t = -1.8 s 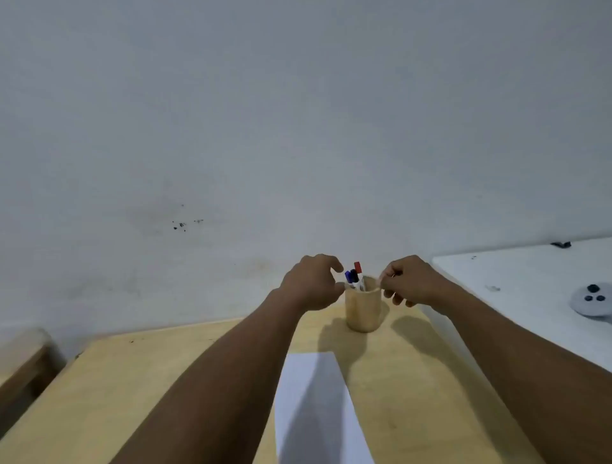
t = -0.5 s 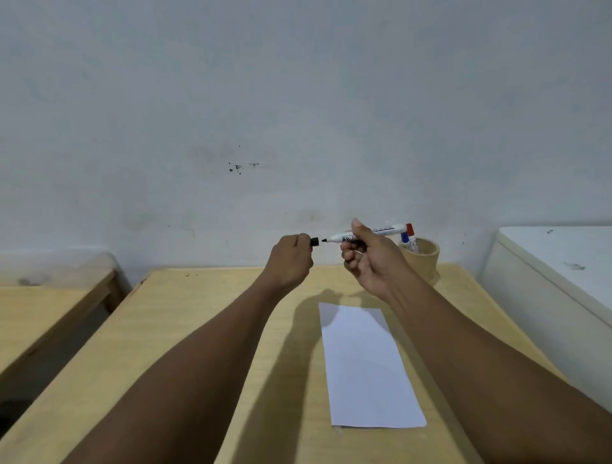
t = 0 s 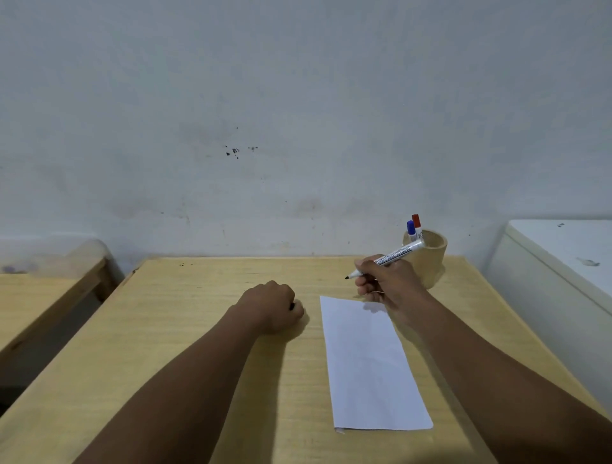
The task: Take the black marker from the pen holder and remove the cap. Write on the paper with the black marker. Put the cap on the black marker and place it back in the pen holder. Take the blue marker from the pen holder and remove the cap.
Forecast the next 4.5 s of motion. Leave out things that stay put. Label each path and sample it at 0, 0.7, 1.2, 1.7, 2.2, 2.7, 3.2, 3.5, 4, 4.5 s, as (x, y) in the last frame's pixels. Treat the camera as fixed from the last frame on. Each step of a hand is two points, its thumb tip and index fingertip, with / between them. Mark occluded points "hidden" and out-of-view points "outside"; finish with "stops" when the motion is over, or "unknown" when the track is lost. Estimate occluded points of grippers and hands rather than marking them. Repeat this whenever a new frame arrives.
black marker: (385, 259) (353, 282) (350, 286) (383, 262) (416, 225) (426, 229) (417, 219) (425, 233) (416, 234) (416, 234)
black marker cap: (293, 305) (296, 313) (295, 312) (287, 311) (354, 225) (387, 221) (400, 204) (421, 221) (414, 223) (414, 223)
blue marker: (413, 238) (413, 238) (413, 238) (413, 238) (413, 238) (413, 238) (413, 238) (413, 238) (413, 226) (379, 224)
blue marker cap: (411, 228) (411, 228) (411, 228) (411, 228) (411, 228) (411, 228) (411, 228) (411, 228) (406, 211) (348, 214)
left hand: (297, 302)/(279, 313) (327, 331)/(309, 293) (327, 332)/(310, 294) (291, 302)/(291, 301) (351, 215)/(351, 225) (384, 211)/(383, 221) (400, 189)/(395, 201) (429, 201)/(421, 219) (414, 211)/(408, 212) (349, 202)/(343, 218)
right hand: (354, 262)/(357, 268) (330, 293)/(330, 296) (327, 297)/(332, 302) (352, 261)/(355, 265) (398, 219)/(395, 225) (407, 218)/(401, 224) (473, 202)/(453, 239) (462, 213)/(455, 237) (436, 229)/(433, 244) (369, 207)/(357, 227)

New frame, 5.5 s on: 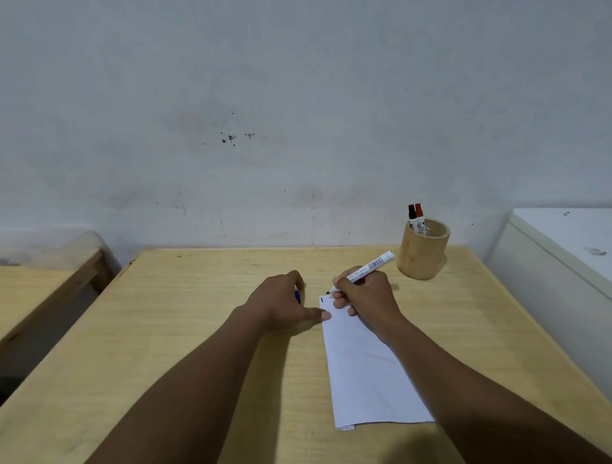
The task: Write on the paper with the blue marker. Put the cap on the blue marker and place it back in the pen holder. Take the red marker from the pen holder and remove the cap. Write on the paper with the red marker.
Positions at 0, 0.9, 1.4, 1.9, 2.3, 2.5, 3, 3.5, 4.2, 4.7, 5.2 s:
blue marker: (361, 273) (369, 267) (407, 221) (423, 221) (409, 208) (415, 219) (415, 223) stops
blue marker cap: (297, 297) (298, 293) (337, 232) (381, 218) (389, 196) (401, 204) (407, 210) (413, 216) stops
red marker: (422, 224) (422, 224) (422, 224) (422, 224) (422, 224) (422, 224) (423, 226) (432, 189) (351, 228) (383, 239) (369, 268)
red marker cap: (419, 209) (419, 209) (419, 209) (419, 209) (419, 209) (419, 209) hidden hidden hidden (301, 279) (301, 294)
left hand: (331, 313)/(301, 291) (328, 303)/(301, 288) (333, 226)/(333, 234) (378, 214)/(378, 222) (391, 189)/(389, 198) (405, 197)/(399, 203) (431, 203)/(415, 210) (435, 159)/(421, 171) (313, 211)/(313, 228) (311, 282)/(306, 287) (321, 298)/(312, 299)
right hand: (338, 281)/(337, 284) (344, 272)/(342, 279) (389, 219)/(383, 223) (401, 211)/(397, 218) (443, 189)/(424, 230) (458, 202)/(446, 233) (454, 208)/(446, 229) (440, 185)/(422, 212) (339, 215)/(335, 227) (360, 234)/(360, 240) (344, 277)/(342, 278)

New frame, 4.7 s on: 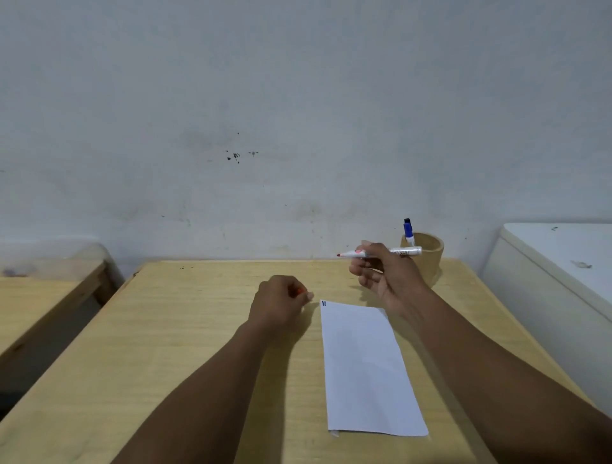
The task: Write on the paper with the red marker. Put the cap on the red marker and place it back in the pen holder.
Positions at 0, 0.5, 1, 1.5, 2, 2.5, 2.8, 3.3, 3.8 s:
red marker: (380, 253) (366, 280) (359, 292) (356, 295) (399, 259) (422, 208) (418, 214) (420, 219) (400, 218)
red marker cap: (301, 291) (301, 305) (305, 306) (304, 306) (322, 258) (343, 200) (365, 201) (380, 210) (377, 204)
left hand: (311, 294)/(306, 299) (320, 309)/(311, 310) (336, 327)/(312, 299) (336, 327)/(312, 299) (304, 305)/(305, 305) (341, 191)/(343, 200) (363, 195)/(366, 204) (379, 204)/(378, 213) (375, 196)/(376, 204)
right hand: (357, 248)/(358, 253) (342, 289)/(340, 290) (330, 301)/(337, 305) (326, 304)/(332, 305) (364, 254)/(368, 255) (400, 203)/(398, 208) (400, 205)/(396, 213) (395, 210)/(393, 217) (441, 207)/(437, 229)

